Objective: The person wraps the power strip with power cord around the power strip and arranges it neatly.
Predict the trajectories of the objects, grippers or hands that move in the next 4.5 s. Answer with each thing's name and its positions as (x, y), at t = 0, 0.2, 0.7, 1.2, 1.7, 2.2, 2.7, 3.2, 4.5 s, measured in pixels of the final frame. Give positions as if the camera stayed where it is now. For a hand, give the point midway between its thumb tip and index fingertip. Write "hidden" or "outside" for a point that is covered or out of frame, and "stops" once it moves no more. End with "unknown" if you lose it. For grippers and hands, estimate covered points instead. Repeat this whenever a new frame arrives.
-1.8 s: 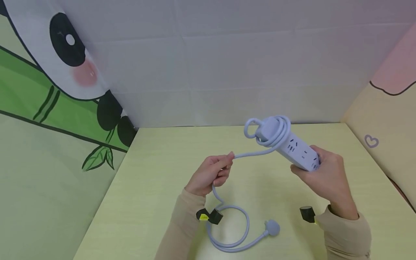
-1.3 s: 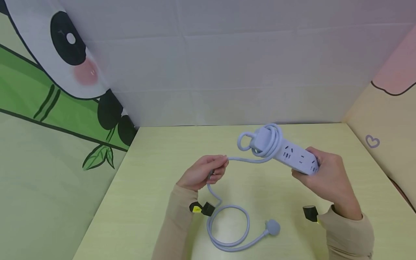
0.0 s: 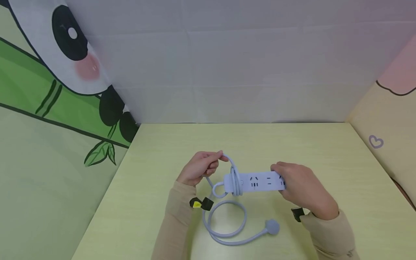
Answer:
white power strip with cord: (255, 182) (254, 182) (255, 181) (260, 172) (266, 163) (275, 157) (282, 153) (285, 152) (286, 157)
left hand: (220, 158) (221, 158) (229, 166) (241, 179) (250, 183) (257, 185) (255, 185) (253, 186) (219, 165)
right hand: (273, 181) (272, 181) (274, 181) (282, 175) (287, 168) (294, 168) (297, 165) (295, 163) (290, 170)

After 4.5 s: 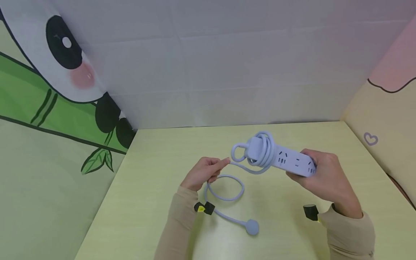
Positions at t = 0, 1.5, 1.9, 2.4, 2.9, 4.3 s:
white power strip with cord: (281, 157) (266, 173) (264, 178) (256, 187) (256, 186) (263, 171)
left hand: (216, 167) (210, 158) (213, 158) (215, 160) (219, 163) (233, 173)
right hand: (286, 170) (266, 176) (263, 180) (258, 187) (259, 186) (266, 173)

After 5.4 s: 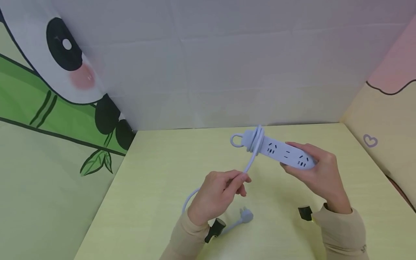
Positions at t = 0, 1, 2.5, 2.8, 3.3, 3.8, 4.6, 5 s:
white power strip with cord: (278, 151) (276, 149) (284, 148) (283, 149) (280, 153) (276, 157) (274, 164) (272, 167)
left hand: (242, 179) (240, 183) (240, 191) (239, 188) (233, 184) (223, 180) (216, 172) (212, 167)
right hand: (279, 156) (277, 154) (286, 153) (284, 155) (280, 158) (277, 162) (274, 168) (273, 170)

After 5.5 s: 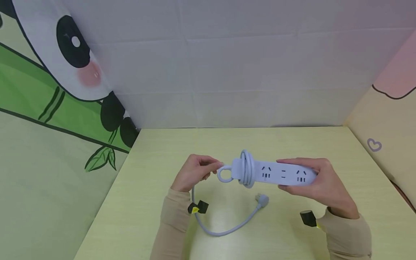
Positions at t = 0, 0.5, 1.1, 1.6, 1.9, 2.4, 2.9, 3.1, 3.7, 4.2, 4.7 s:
white power strip with cord: (274, 173) (270, 176) (267, 179) (265, 185) (262, 189) (260, 193) (262, 191) (263, 190) (264, 188) (264, 186) (264, 184)
left hand: (216, 165) (216, 163) (215, 163) (218, 162) (220, 164) (224, 169) (225, 169) (225, 169) (228, 168) (231, 167) (232, 167)
right hand: (274, 176) (272, 172) (269, 180) (268, 185) (266, 188) (265, 192) (266, 190) (267, 189) (268, 187) (268, 185) (269, 183)

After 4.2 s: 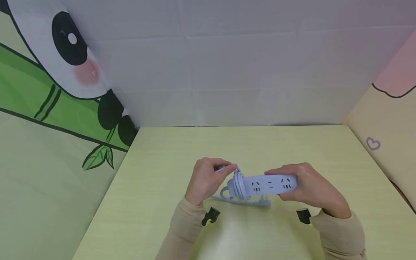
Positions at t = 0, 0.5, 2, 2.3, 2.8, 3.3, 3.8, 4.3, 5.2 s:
white power strip with cord: (263, 186) (263, 183) (269, 159) (274, 157) (282, 149) (286, 146) (291, 144) (292, 147) (293, 144)
left hand: (229, 166) (231, 166) (234, 164) (239, 167) (245, 172) (248, 175) (248, 177) (244, 180) (245, 175)
right hand: (267, 184) (268, 182) (274, 162) (279, 160) (286, 154) (288, 152) (291, 150) (293, 153) (293, 150)

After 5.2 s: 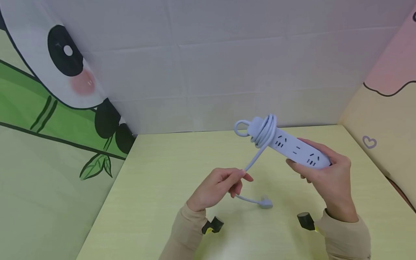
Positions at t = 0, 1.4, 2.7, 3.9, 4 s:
white power strip with cord: (288, 145) (291, 148) (283, 175) (263, 198) (260, 200)
left hand: (242, 178) (234, 181) (220, 177) stops
right hand: (288, 152) (291, 156) (282, 178) (266, 197) (263, 198)

